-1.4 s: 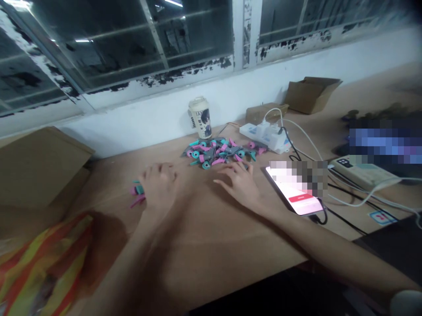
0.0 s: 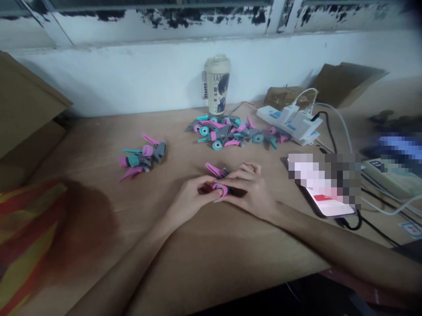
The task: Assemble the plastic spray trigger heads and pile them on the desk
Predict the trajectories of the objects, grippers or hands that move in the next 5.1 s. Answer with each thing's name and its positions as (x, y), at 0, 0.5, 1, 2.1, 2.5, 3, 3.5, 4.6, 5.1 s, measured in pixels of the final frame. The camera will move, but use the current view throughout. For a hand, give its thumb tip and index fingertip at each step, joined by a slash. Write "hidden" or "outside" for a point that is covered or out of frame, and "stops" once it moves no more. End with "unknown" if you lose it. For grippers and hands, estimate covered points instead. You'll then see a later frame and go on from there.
pink and grey spray trigger head: (220, 183) (219, 182) (223, 180) (223, 180) (223, 182) (222, 181) (222, 183) (195, 165) (163, 153)
left hand: (223, 191)/(223, 190) (221, 190)/(222, 186) (220, 187)/(221, 181) (215, 182)/(217, 186) (220, 186)/(215, 189) (218, 188)/(222, 183) (217, 191)/(218, 189) (203, 177)/(200, 174) (162, 161)/(155, 153)
right hand: (218, 197)/(215, 185) (219, 192)/(216, 185) (221, 188)/(221, 183) (221, 190)/(220, 177) (221, 191)/(220, 181) (220, 191)/(220, 182) (222, 190)/(221, 186) (211, 207)/(214, 173) (211, 205)/(215, 182)

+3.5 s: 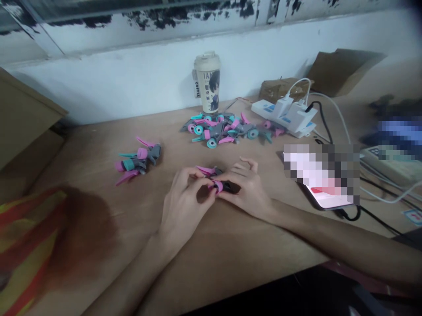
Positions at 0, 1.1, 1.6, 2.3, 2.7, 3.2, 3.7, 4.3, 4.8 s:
pink and grey spray trigger head: (217, 181) (189, 165) (158, 155) stops
pink and grey spray trigger head: (212, 133) (212, 133) (212, 133) (212, 133) (213, 130) (223, 160) (222, 172) (221, 180) (219, 179)
left hand: (211, 190)/(212, 188) (197, 177)/(195, 174) (156, 163)/(149, 155) (205, 156)/(201, 150) (216, 132)/(208, 128) (222, 161)/(218, 154) (217, 178)/(217, 169) (220, 186)/(214, 180) (220, 186)/(217, 176)
right hand: (216, 189)/(216, 184) (206, 206)/(208, 172) (206, 203)/(209, 180) (220, 175)/(220, 170) (222, 169)/(223, 165) (223, 173)/(222, 154) (223, 178)/(216, 170) (219, 184)/(213, 180) (217, 186)/(212, 181)

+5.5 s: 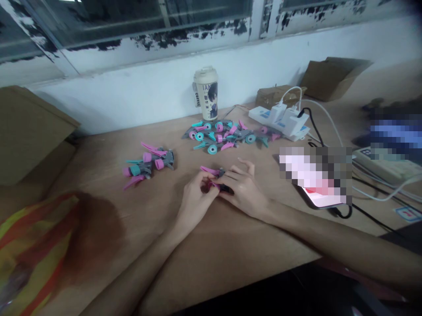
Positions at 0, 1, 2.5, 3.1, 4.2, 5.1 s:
pink and grey spray trigger head: (218, 182) (225, 168) (221, 176) (221, 174) (143, 149) (169, 157)
left hand: (216, 187)/(217, 180) (202, 173)/(205, 176) (216, 185)/(213, 188) (221, 183)/(215, 180) (155, 157)/(147, 152) (164, 163)/(169, 160)
right hand: (217, 190)/(214, 185) (224, 177)/(222, 170) (220, 183)/(217, 179) (222, 180)/(218, 177) (216, 179)/(222, 170) (216, 185)/(221, 175)

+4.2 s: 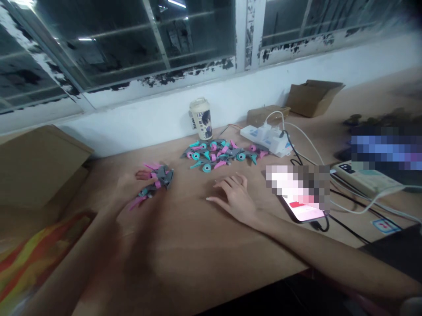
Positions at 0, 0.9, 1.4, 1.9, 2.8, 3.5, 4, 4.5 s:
pink and grey spray trigger head: (148, 173) (170, 177) (174, 174) (172, 180) stops
pink and grey spray trigger head: (222, 159) (222, 159) (222, 159) (222, 159) (222, 159) (208, 173) (216, 205) (212, 209)
left hand: (157, 179)/(151, 175) (165, 183)/(170, 179) (176, 177)/(169, 164) (187, 188)/(181, 175) (217, 168)/(213, 162) (209, 183)/(208, 182) (217, 219)/(214, 218) (200, 205)/(204, 200)
right hand: (209, 198)/(215, 189) (210, 203)/(215, 193) (208, 204)/(213, 194) (208, 208)/(213, 197) (216, 192)/(216, 189) (222, 179)/(224, 173) (213, 201)/(211, 192) unknown

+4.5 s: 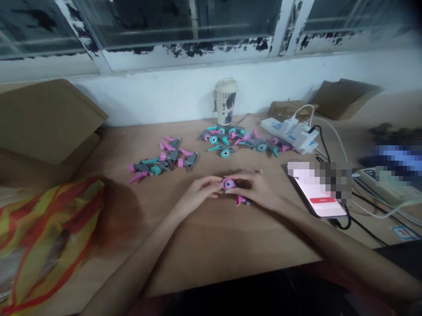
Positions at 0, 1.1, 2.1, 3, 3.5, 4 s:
left hand: (221, 184)/(224, 180) (229, 195)/(229, 193) (223, 189)/(221, 196) (222, 186)/(222, 188) (223, 188)/(225, 186) (224, 190)/(226, 188)

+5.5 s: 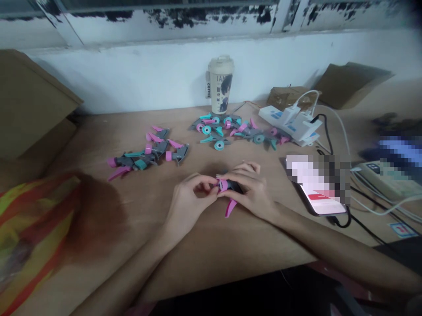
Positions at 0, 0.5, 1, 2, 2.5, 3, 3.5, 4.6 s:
pink and grey spray trigger head: (229, 190) (229, 192) (230, 183) (139, 141) (144, 152) (157, 155) stops
pink and grey spray trigger head: (246, 128) (246, 128) (246, 128) (256, 126) (246, 127) (220, 184) (221, 190) (233, 190)
left hand: (217, 190)/(218, 186) (217, 191)/(217, 191) (219, 184)/(225, 184) (149, 137)/(148, 137) (157, 151)/(148, 143) (218, 190)/(214, 176) (223, 199)/(220, 187) (225, 198)/(225, 190)
right hand: (220, 193)/(218, 180) (219, 195)/(216, 183) (221, 186)/(221, 175) (246, 127)/(246, 129) (236, 130)/(241, 129) (219, 195)/(212, 181) (220, 200)/(213, 191) (249, 209)/(248, 177)

